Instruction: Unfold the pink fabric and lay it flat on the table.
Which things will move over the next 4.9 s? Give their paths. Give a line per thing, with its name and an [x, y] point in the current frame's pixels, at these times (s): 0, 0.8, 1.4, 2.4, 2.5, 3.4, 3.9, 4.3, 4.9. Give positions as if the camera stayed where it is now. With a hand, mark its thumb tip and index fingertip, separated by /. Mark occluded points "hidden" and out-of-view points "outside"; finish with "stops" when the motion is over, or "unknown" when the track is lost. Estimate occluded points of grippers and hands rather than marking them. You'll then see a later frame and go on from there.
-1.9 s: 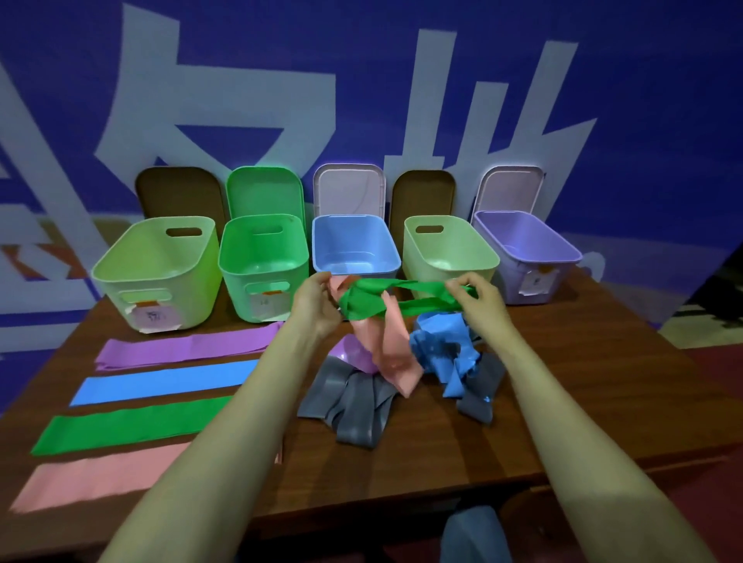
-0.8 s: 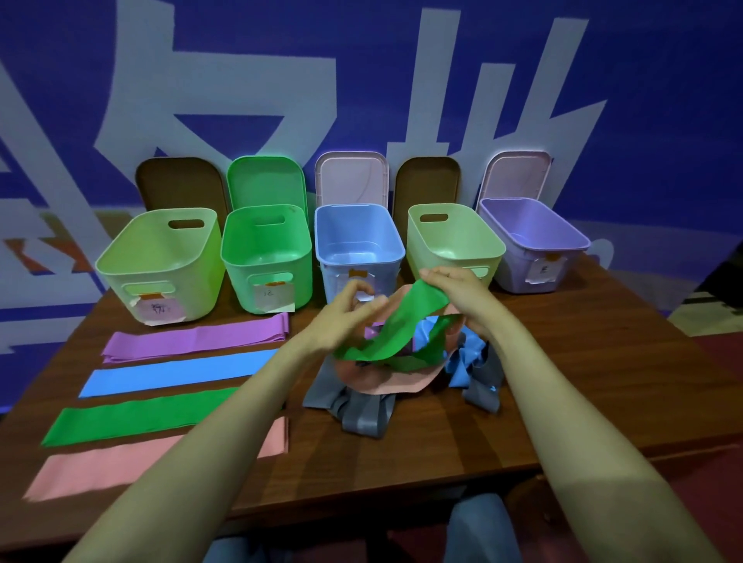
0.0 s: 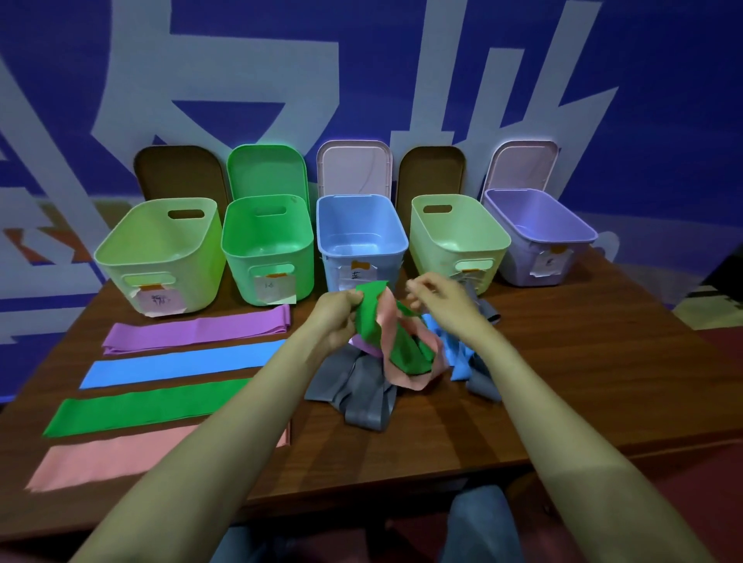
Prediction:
salmon pink band: [401, 354] [436, 274] [410, 321] [398, 318] [404, 308] [407, 366] [407, 343] [407, 359] [406, 350]
green band: [389, 325] [401, 361] stops
left hand: [360, 300]/[372, 295] [425, 320]/[409, 263] [376, 339]/[363, 344] [349, 313]/[352, 321] [348, 303]/[364, 303] [337, 312]/[358, 303] [328, 333]/[327, 317] [337, 372]/[334, 361] [308, 343]/[307, 339]
right hand: [407, 285]/[407, 290] [467, 224]/[467, 226] [476, 267]/[484, 278] [462, 307]/[469, 308] [464, 309]/[457, 301] [461, 332]/[452, 327] [483, 329]/[471, 312] [483, 328]/[481, 308] [497, 350]/[502, 314]

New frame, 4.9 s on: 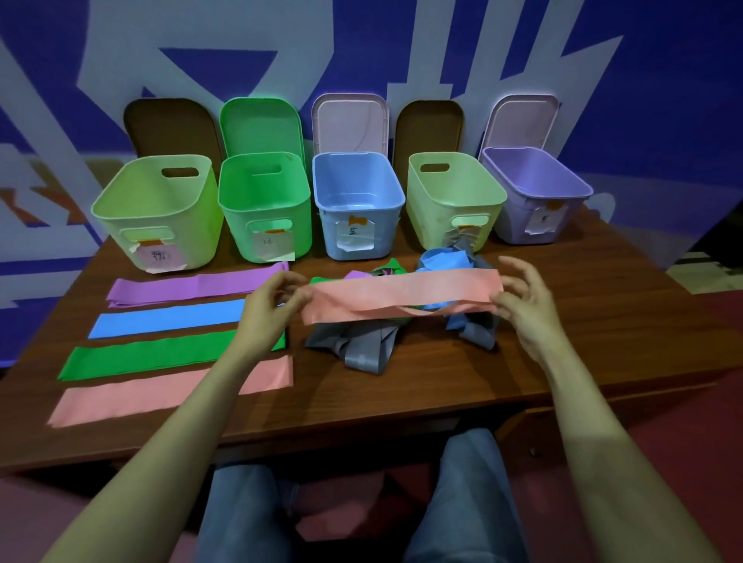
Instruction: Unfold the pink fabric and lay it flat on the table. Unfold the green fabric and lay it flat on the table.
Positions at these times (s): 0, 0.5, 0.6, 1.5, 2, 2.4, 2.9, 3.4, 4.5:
salmon pink band: [403, 295] [345, 323] [316, 331] [119, 397] [128, 399] [129, 385] stops
green band: [389, 269] [389, 269] [389, 269] [389, 269] [389, 269] [389, 269] [374, 296] [392, 236] [377, 236]
left hand: [308, 290]/[307, 286] [263, 310]/[260, 307] [238, 319]/[234, 318] [66, 389]/[56, 376] [51, 398]/[61, 390] [312, 353]/[305, 354] [360, 307]/[358, 283] [360, 239]/[356, 250] [331, 223]/[328, 230]
right hand: [490, 296]/[496, 262] [445, 313]/[444, 294] [432, 320]/[425, 309] [277, 369]/[272, 358] [272, 370]/[272, 361] [350, 351]/[350, 338] [397, 307]/[397, 278] [418, 243]/[415, 243] [426, 210]/[424, 211]

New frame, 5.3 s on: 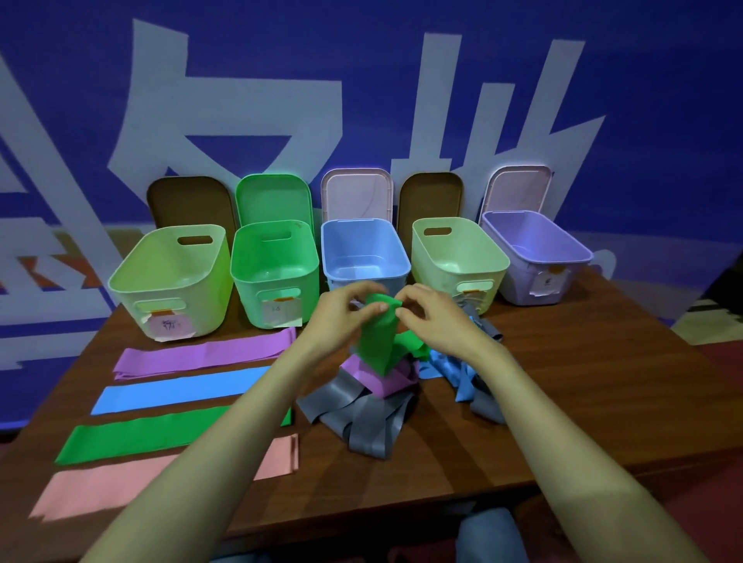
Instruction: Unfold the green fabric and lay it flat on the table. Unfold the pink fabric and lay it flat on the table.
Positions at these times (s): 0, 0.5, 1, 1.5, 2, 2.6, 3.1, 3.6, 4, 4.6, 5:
green band: [381, 333] [378, 285] [353, 321] [269, 363] [188, 425] [190, 426] [175, 428] stops
purplish pink band: [378, 376] [378, 376] [378, 376] [378, 376] [378, 376] [378, 376] [378, 376] [393, 359] [400, 357] [412, 325] [403, 333]
gray band: [329, 398] [329, 398] [329, 398] [329, 398] [329, 398] [329, 398] [329, 398] [329, 398] [329, 398] [379, 362] [368, 380]
left hand: [387, 305]/[387, 287] [342, 235]/[343, 237] [259, 295]/[259, 297] [161, 367]/[157, 370] [69, 435]/[66, 436] [68, 437]/[70, 419] [373, 418]/[369, 400] [403, 394]/[390, 370] [405, 367]/[416, 349] [379, 308]/[384, 322] [376, 342]/[366, 313]
right hand: [396, 309]/[392, 309] [403, 336]/[404, 331] [434, 331]/[430, 328] [356, 344]/[355, 329] [281, 397]/[280, 384] [276, 400]/[276, 379] [401, 413]/[402, 396] [451, 403]/[452, 371] [412, 381]/[409, 341] [413, 343]/[415, 317] [427, 333]/[419, 314]

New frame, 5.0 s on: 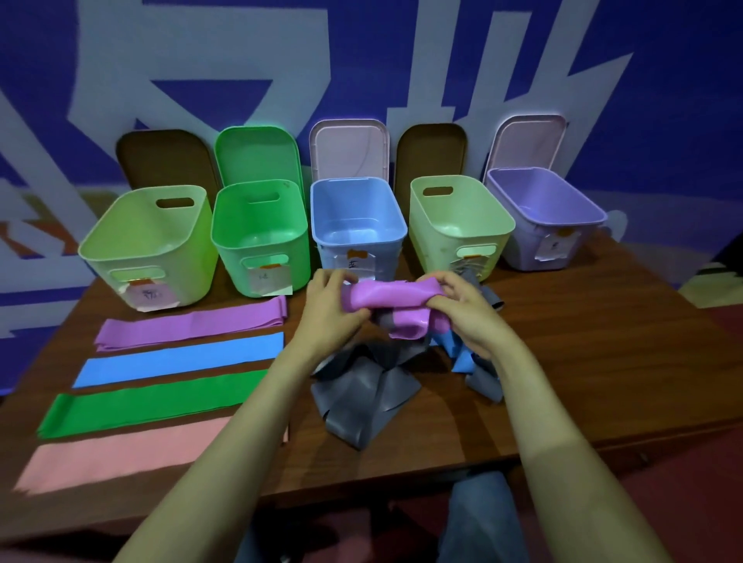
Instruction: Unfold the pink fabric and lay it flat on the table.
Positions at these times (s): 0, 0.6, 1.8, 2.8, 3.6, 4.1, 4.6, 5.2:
purplish pink band: [397, 302] [408, 319] [391, 314] [383, 372] [353, 357] [249, 318] [188, 324] [191, 324]
gray band: [360, 352] [385, 357] [342, 347] stops
left hand: [368, 312]/[357, 281] [332, 338]/[352, 326] [321, 301]/[333, 268] [310, 379]/[309, 349] [245, 366]/[259, 354] [152, 339]/[149, 320] [99, 330]/[103, 325] [103, 335]/[107, 334]
right hand: [423, 302]/[415, 282] [452, 266]/[451, 266] [438, 281]/[431, 285] [435, 346]/[435, 330] [442, 345]/[443, 339] [347, 298]/[350, 286] [274, 304]/[269, 302] [266, 304]/[268, 302]

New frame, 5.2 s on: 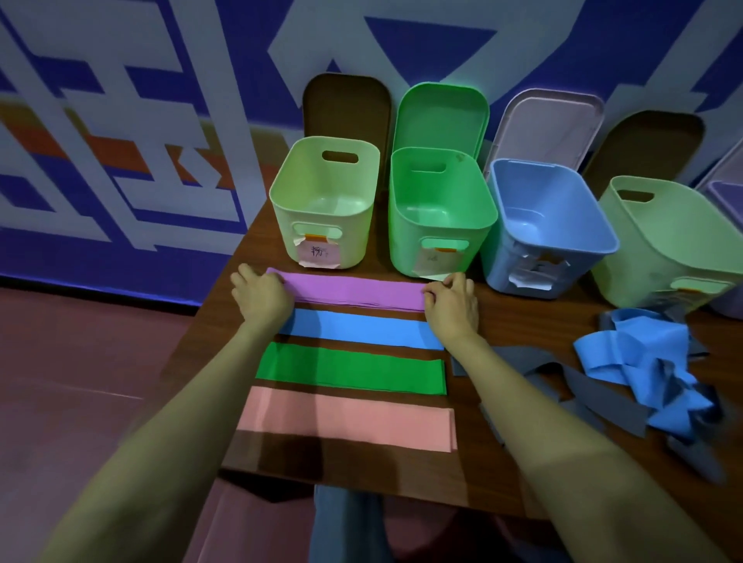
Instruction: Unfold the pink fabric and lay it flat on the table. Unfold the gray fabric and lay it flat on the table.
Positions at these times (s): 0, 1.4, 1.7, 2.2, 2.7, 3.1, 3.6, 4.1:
gray band: [557, 371] [540, 369] [544, 373] [610, 392] [571, 386] [588, 392] stops
gray band: [546, 400] [546, 400] [549, 431] [543, 439] stops
bunch of blue and gray bands: [650, 371] [650, 371] [650, 371] [650, 371] [652, 355] [667, 370] outside outside
left hand: [273, 284]/[272, 282] [597, 421]/[575, 388] [635, 455]/[594, 422] [579, 395]/[563, 378] [543, 347]/[526, 322] [586, 364]/[580, 357] [623, 411]/[600, 385] [569, 393]/[544, 356]
right hand: [430, 289]/[428, 286] [626, 423]/[632, 408] [649, 423]/[666, 416] [696, 400]/[707, 396] [628, 359]/[640, 318] [692, 348]/[673, 326] [685, 376]/[680, 351] [651, 420]/[656, 411]

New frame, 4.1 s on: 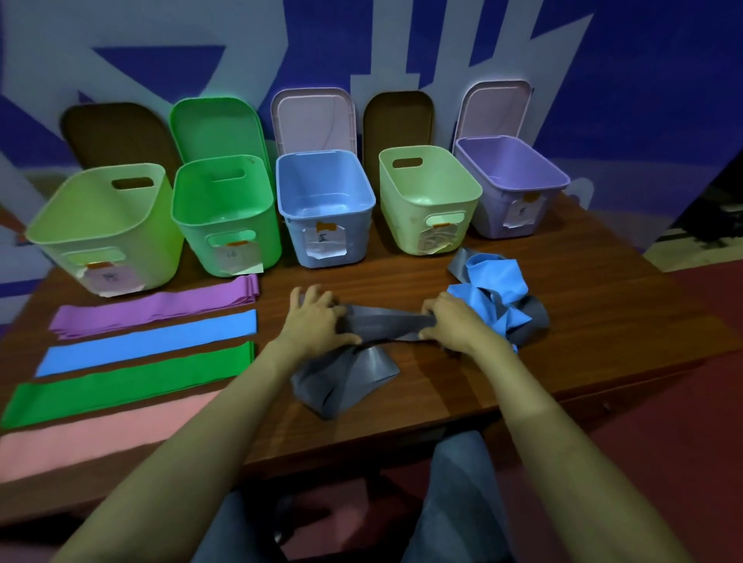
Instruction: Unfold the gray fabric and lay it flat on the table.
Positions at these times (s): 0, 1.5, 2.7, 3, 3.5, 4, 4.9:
gray band: [377, 324] [344, 271] [345, 288] stops
gray band: [345, 380] [345, 380] [350, 371] [350, 389] [361, 353] [351, 348] [345, 281]
left hand: [358, 333]/[343, 310] [276, 277]/[261, 266] [332, 364]/[318, 341] [340, 372]/[342, 357] [284, 329]/[292, 328] [273, 356]/[259, 337] [273, 279]/[263, 279]
right hand: [419, 332]/[422, 324] [428, 253]/[424, 241] [367, 355]/[380, 331] [379, 370]/[379, 365] [421, 314]/[415, 312] [441, 331]/[442, 304] [423, 269]/[413, 265]

